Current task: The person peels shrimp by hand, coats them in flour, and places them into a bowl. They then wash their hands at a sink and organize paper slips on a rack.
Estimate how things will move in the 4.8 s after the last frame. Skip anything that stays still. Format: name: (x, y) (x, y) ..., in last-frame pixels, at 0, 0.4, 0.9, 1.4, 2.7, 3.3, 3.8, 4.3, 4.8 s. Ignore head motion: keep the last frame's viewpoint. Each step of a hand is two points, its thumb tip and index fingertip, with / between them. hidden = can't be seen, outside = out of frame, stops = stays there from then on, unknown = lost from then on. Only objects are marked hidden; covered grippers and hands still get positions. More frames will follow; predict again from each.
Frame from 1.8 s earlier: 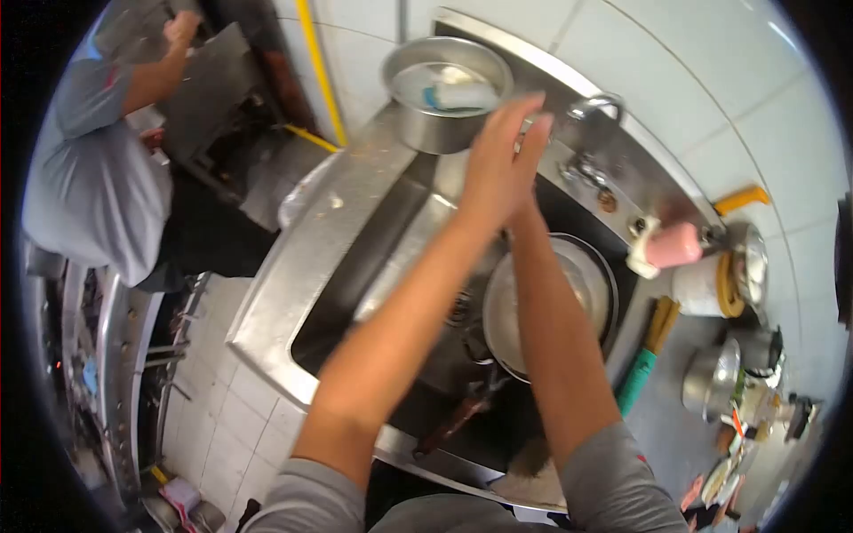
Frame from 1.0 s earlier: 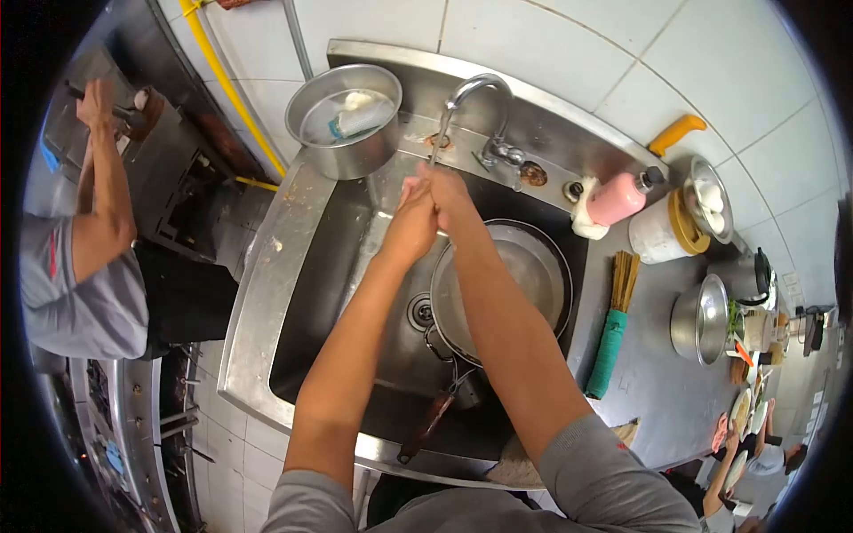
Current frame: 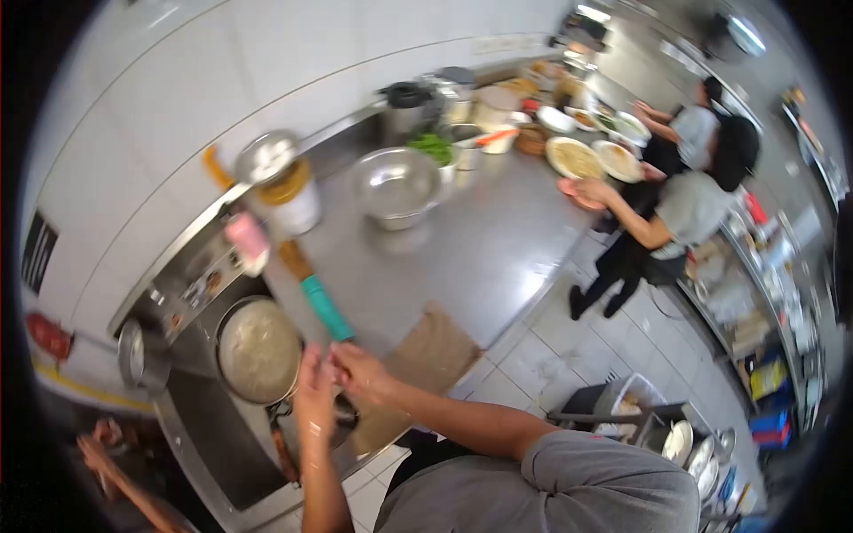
left hand: (330, 366)/(319, 349) (630, 355)/(620, 357) (676, 324)/(670, 337) (701, 354)/(697, 357) (727, 350)/(722, 349) (764, 407)/(759, 410) unknown
right hand: (334, 346)/(330, 363) (625, 286)/(609, 290) (665, 326)/(660, 325) (694, 347)/(712, 351) (758, 394)/(754, 401) unknown

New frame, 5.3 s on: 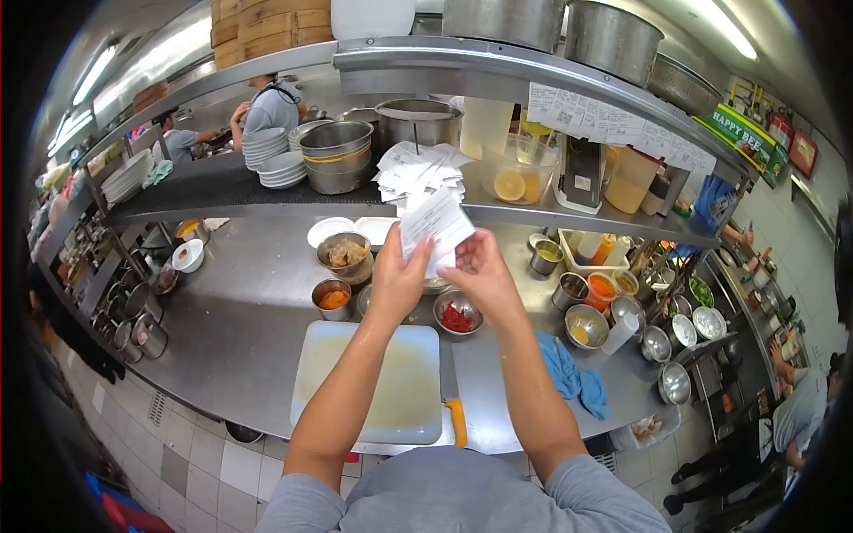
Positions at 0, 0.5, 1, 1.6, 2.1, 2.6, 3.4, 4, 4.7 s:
bunch of white paper slips: (435, 229) (435, 125) (417, 124) (411, 152) (411, 152) hidden hidden hidden hidden
bunch of white paper slips: (570, 111) (570, 111) (570, 111) (568, 114) (553, 124) (440, 156) (413, 137) (407, 157) (407, 157)
bunch of white paper slips: (637, 131) (637, 131) (637, 131) (637, 131) (637, 131) (637, 131) (637, 131) (619, 130) (461, 169)
left hand: (432, 243)/(424, 222) (405, 103)/(421, 117) (409, 111)/(420, 123) (408, 132)/(392, 105) (471, 165)/(455, 142) (420, 159)/(414, 144) (403, 120)/(412, 131) (412, 157)/(407, 141) (434, 173)/(427, 164)
right hand: (453, 257)/(459, 233) (433, 131)/(440, 122) (418, 114)/(435, 131) (602, 135)/(581, 129) (544, 139)/(549, 125) (435, 161)/(435, 146) (415, 116)/(432, 114) (633, 136)/(619, 137) (472, 182)/(469, 172)

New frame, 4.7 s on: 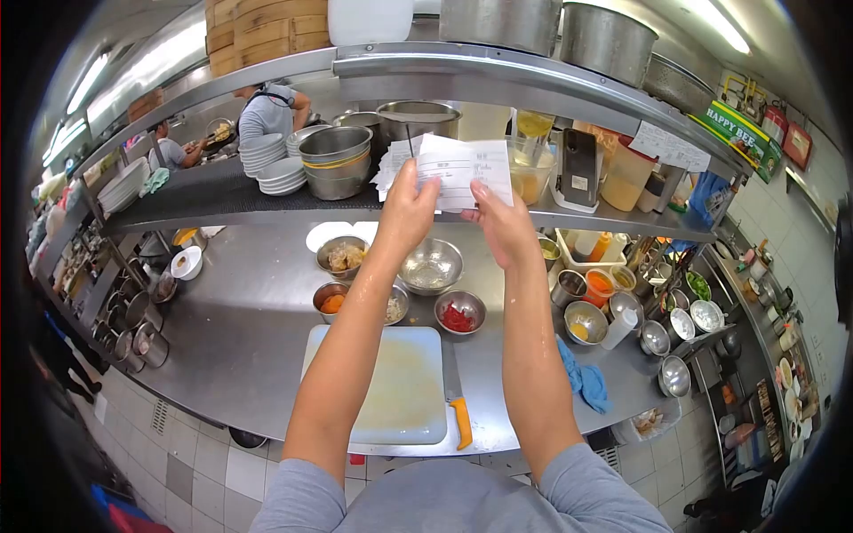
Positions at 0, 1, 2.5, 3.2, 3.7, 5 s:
bunch of white paper slips: (461, 173) (426, 125) (438, 162) (438, 162) hidden hidden
bunch of white paper slips: (654, 141) (654, 141) (657, 144) (499, 181) (430, 142) (415, 163)
left hand: (436, 178)/(428, 169) (390, 110)/(396, 123) (406, 167)/(397, 150) (507, 186)/(499, 180) (389, 113)/(392, 128) (413, 178)/(403, 150)
right hand: (474, 187)/(470, 177) (433, 127)/(431, 128) (663, 160)/(640, 159) (509, 213)/(513, 192) (449, 142)/(449, 133) (691, 164)/(679, 162)

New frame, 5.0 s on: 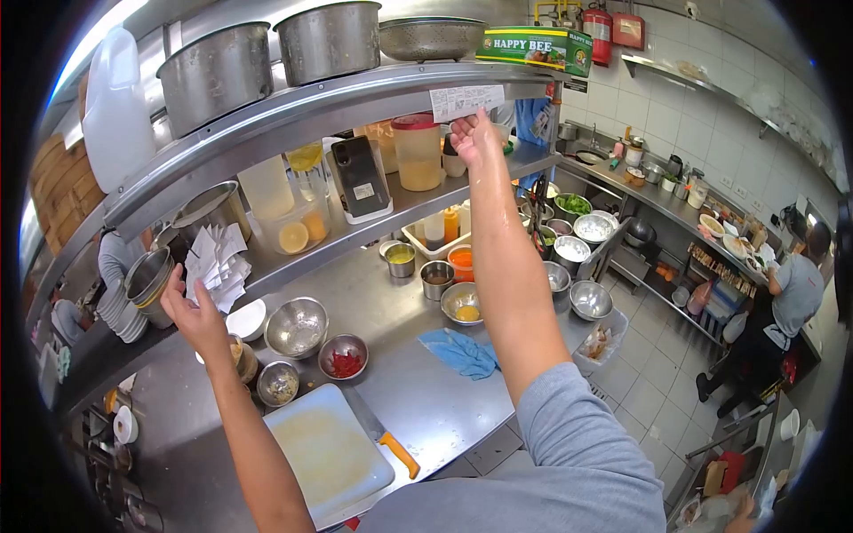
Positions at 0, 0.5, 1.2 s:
bunch of white paper slips: (467, 101) (464, 104) (255, 283)
left hand: (195, 284)/(177, 266) (204, 290)/(193, 273) (264, 293)/(259, 278)
right hand: (476, 105)/(464, 110) (454, 111)/(453, 110) (302, 278)/(313, 238)

